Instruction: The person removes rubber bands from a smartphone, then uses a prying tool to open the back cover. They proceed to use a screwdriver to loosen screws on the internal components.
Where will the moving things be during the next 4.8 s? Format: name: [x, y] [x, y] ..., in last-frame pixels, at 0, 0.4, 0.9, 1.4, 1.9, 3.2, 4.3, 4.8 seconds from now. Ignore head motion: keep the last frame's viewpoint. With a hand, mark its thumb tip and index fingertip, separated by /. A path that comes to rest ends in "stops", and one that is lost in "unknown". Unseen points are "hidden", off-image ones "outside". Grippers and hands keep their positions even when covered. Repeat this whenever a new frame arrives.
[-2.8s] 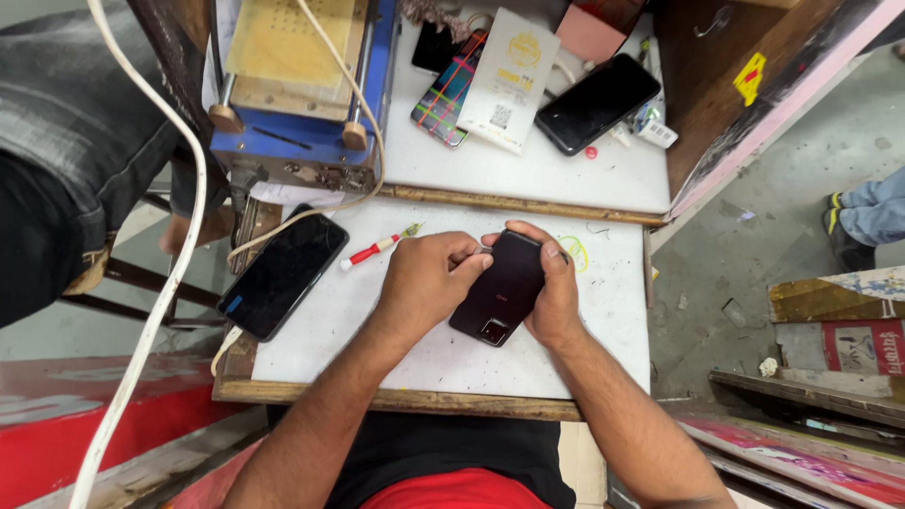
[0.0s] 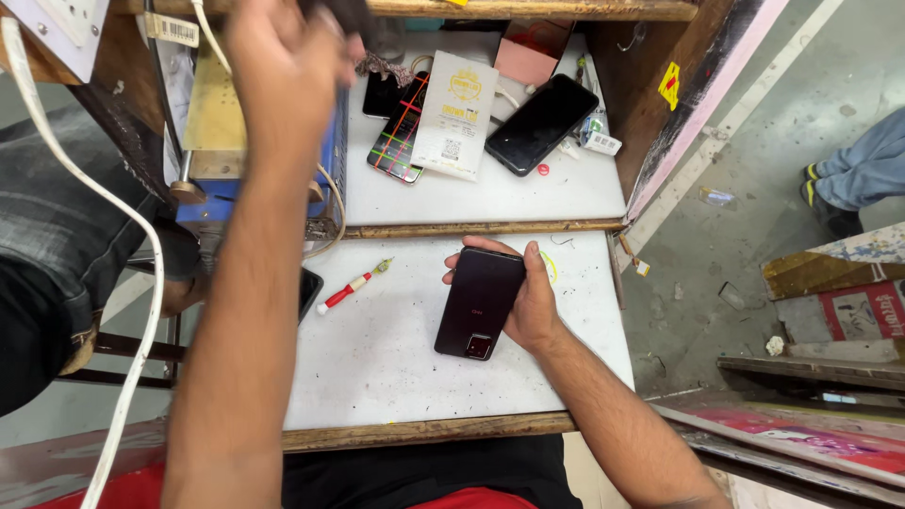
black smartphone: [478, 303] [486, 307] [488, 309] [487, 314] [486, 314] [489, 319] [511, 315] [500, 309]
black phone back cover: [478, 303] [486, 307] [488, 309] [487, 314] [486, 314] [489, 319] [511, 315] [500, 309]
flat dark prying card: [344, 20] [437, 247] [452, 258] [447, 275] [448, 269] [469, 269] [451, 332] [441, 325]
left hand: [367, 34]/[331, 50] [437, 254]/[434, 229] [457, 265]/[456, 249] [461, 268]/[463, 251] [459, 265]/[457, 253] [464, 269]/[472, 254] [464, 330]/[458, 316] [455, 321]/[450, 312]
right hand: [533, 239]/[463, 240] [545, 242]/[471, 244] [544, 252]/[476, 244] [544, 264]/[478, 252] [541, 268]/[477, 257] [535, 280]/[478, 255] [567, 264]/[514, 249] [549, 275]/[499, 248]

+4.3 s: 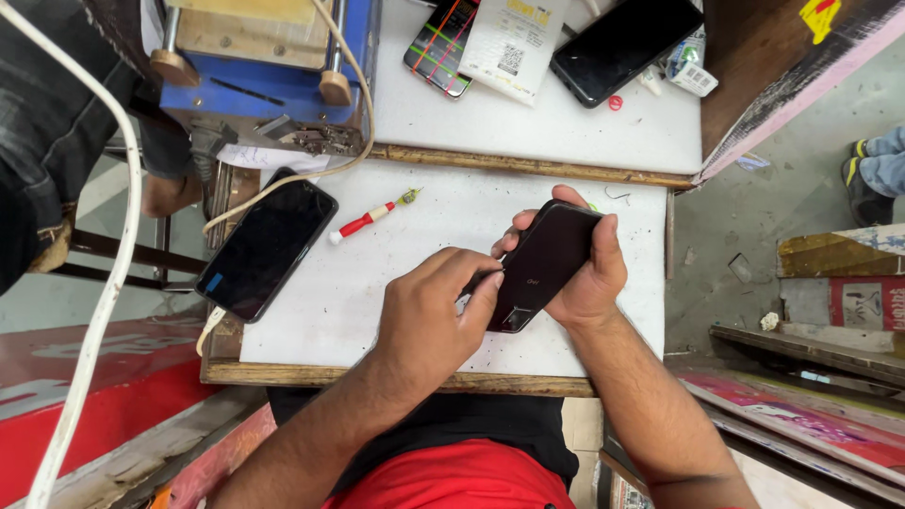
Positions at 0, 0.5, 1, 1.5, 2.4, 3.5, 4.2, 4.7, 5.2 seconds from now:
black smartphone: [542, 266] [532, 259] [529, 259] [514, 257] [513, 257] [504, 255] [519, 254] [534, 255] [512, 272]
black phone back cover: [542, 266] [532, 259] [529, 259] [514, 257] [513, 257] [504, 255] [519, 254] [534, 255] [512, 272]
flat dark prying card: [479, 279] [464, 268] [461, 267] [459, 271] [462, 247] [445, 249] [461, 237] [496, 215] [463, 228]
left hand: [494, 279]/[490, 263] [480, 265]/[475, 254] [478, 263]/[472, 252] [474, 258]/[468, 251] [478, 238]/[474, 234] [467, 246]/[462, 240] [485, 242]/[484, 236] [518, 217]/[505, 216] [480, 227]/[477, 223]
right hand: [616, 219]/[559, 193] [596, 229]/[542, 190] [587, 231]/[536, 191] [569, 225]/[520, 185] [559, 219]/[515, 185] [550, 225]/[507, 189] [555, 216]/[527, 185] [560, 219]/[540, 188] [543, 226]/[515, 211]

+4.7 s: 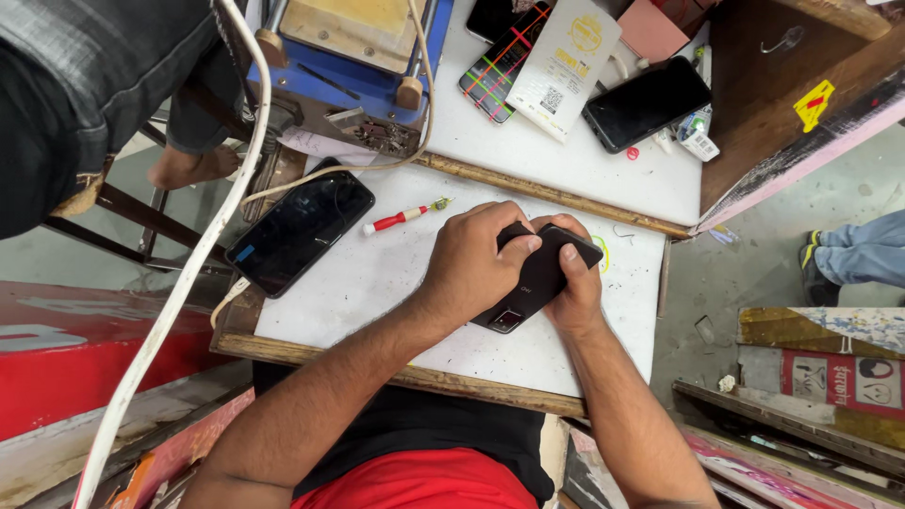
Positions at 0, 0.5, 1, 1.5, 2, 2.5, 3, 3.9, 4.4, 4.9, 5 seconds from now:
black smartphone: [537, 280] [518, 291] [511, 288] [514, 286] [512, 286] [511, 288] [510, 288] [498, 306] [489, 318] [499, 305] [501, 306]
black phone back cover: [537, 280] [518, 291] [511, 288] [514, 286] [512, 286] [511, 288] [510, 288] [498, 306] [489, 318] [499, 305] [501, 306]
flat dark prying card: [513, 236] [481, 244] [474, 246] [481, 240] [481, 240] [480, 236] [476, 236] [533, 249] [570, 258] [463, 256] [465, 255]
left hand: [533, 241]/[521, 238] [497, 245]/[494, 241] [490, 239]/[495, 235] [497, 234]/[503, 228] [498, 234]/[499, 229] [504, 230]/[507, 226] [506, 231]/[503, 231] [509, 264]/[520, 258] [547, 274]/[555, 259] [454, 259]/[459, 242] [456, 258]/[461, 244]
right hand: [567, 250]/[551, 220] [553, 254]/[528, 236] [545, 254]/[523, 237] [549, 253]/[528, 234] [544, 257]/[524, 238] [548, 256]/[526, 238] [542, 260]/[517, 239] [496, 273]/[486, 231] [469, 288]/[467, 226] [568, 274]/[477, 221] [569, 273]/[481, 222]

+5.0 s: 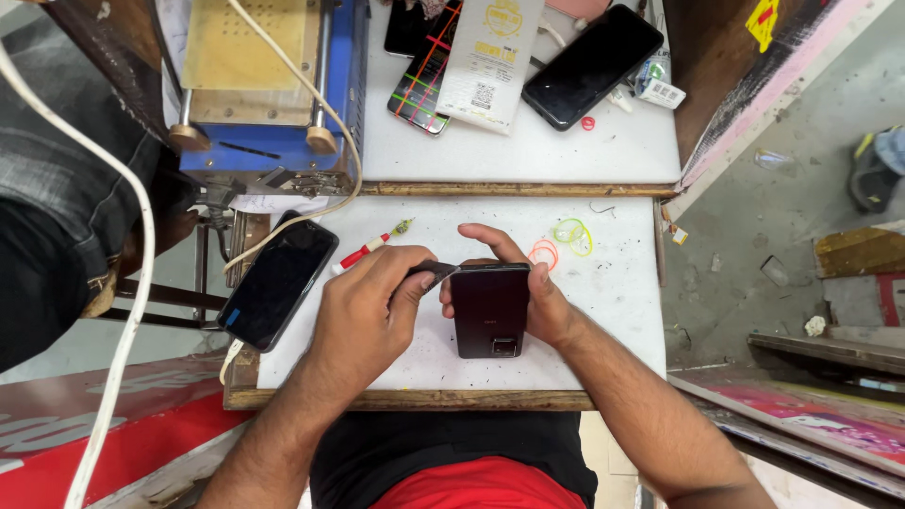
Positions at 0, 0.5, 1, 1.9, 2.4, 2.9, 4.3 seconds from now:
black smartphone: [491, 311] [496, 308] [498, 307] [503, 311] [503, 303] [506, 304] [538, 297]
black phone back cover: [491, 311] [496, 308] [498, 307] [503, 311] [503, 303] [506, 304] [525, 305]
flat dark prying card: [436, 270] [436, 271] [439, 273] [469, 277] [441, 305] [458, 281] [496, 310]
left hand: [428, 275]/[428, 260] [434, 271]/[432, 257] [433, 273]/[433, 262] [460, 279]/[468, 265] [458, 300]/[457, 292] [474, 284]/[461, 282] [476, 310]/[478, 286]
right hand: [546, 264]/[459, 228] [550, 262]/[468, 228] [547, 263]/[471, 226] [537, 284]/[479, 235] [567, 246]/[482, 245] [576, 247]/[486, 252] [585, 342]/[547, 246]

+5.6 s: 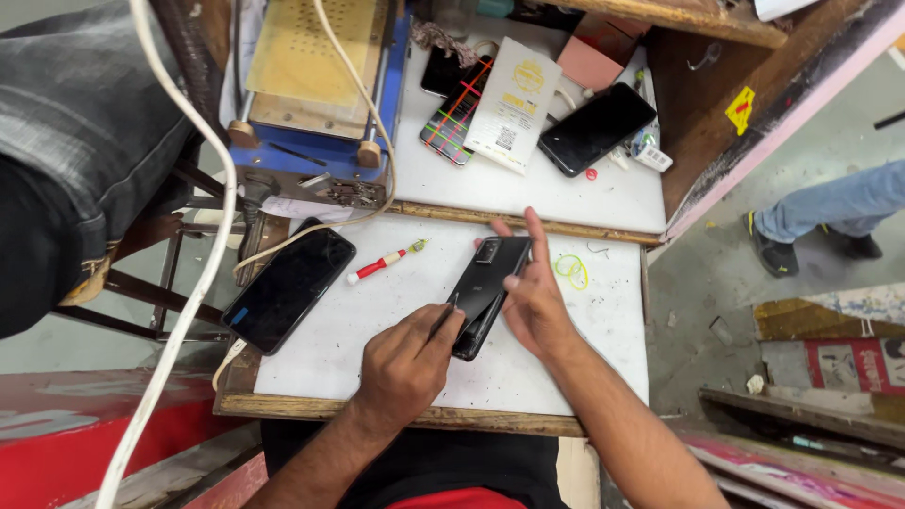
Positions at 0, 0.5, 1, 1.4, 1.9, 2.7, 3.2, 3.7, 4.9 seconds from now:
black smartphone: [489, 297] [487, 296] [486, 298] [487, 303] [488, 309] [501, 315] [489, 313] stops
black phone back cover: [484, 290] [481, 293] [484, 295] [484, 299] [483, 303] [492, 290] [461, 287] [436, 299] [366, 290]
flat dark prying card: hidden [441, 313] [452, 314] [449, 318] [449, 326] [460, 289] [435, 279] [409, 278] hidden
left hand: [449, 327]/[453, 308] [462, 345]/[455, 314] [466, 342]/[461, 320] [466, 342]/[459, 321] [468, 350]/[461, 327] [479, 324]/[472, 293] [452, 302]/[451, 315] [428, 297]/[444, 303] [355, 289]/[375, 288]
right hand: [507, 286]/[529, 209] [494, 315]/[504, 231] [506, 308]/[503, 243] [511, 303]/[505, 247] [525, 285]/[505, 260] [513, 271]/[504, 245] [517, 263]/[503, 247] [513, 265]/[505, 240] [520, 253]/[503, 243]

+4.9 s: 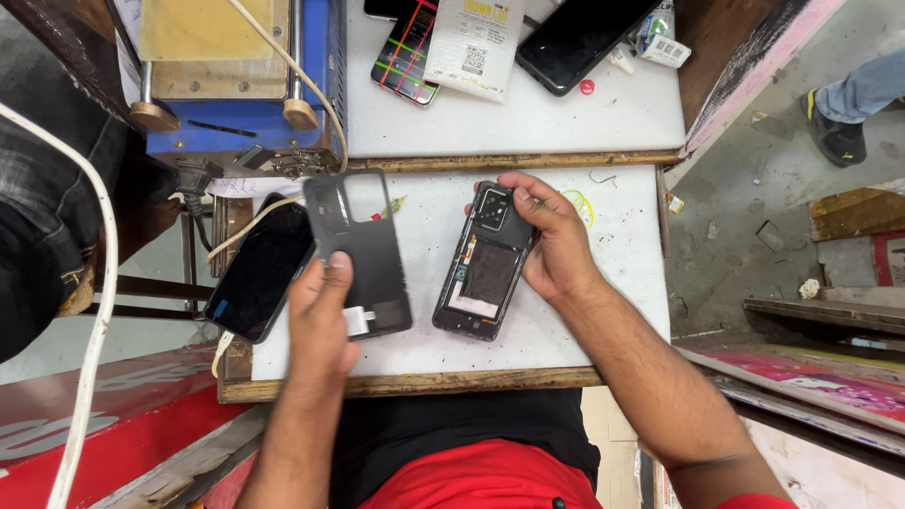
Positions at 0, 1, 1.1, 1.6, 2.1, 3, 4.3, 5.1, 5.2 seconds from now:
black smartphone: [485, 260] [476, 271] [476, 268] [465, 290] [465, 290] [465, 290] [465, 290] [460, 271] [456, 271]
black phone back cover: [358, 254] [395, 267] stops
flat dark prying card: hidden hidden hidden hidden hidden [382, 99] [378, 120] stops
red and white screwdriver: [379, 215] [379, 215] [379, 215] [361, 230] [445, 234] [660, 94] [374, 349] [361, 310] [357, 310]
left hand: [343, 257]/[367, 252] [496, 342]/[475, 279] [492, 340]/[478, 278] [348, 240]/[347, 227] [411, 253]/[412, 225] [401, 142]/[397, 112] [399, 360]/[378, 304] [390, 316]/[352, 277] [392, 316]/[342, 280]
right hand: [521, 190]/[501, 180] [492, 224]/[484, 203] [491, 221]/[484, 205] [503, 209]/[496, 196] [476, 236]/[468, 215] [648, 128]/[675, 94] [497, 296]/[464, 237] [495, 281]/[472, 228] [489, 276]/[472, 239]

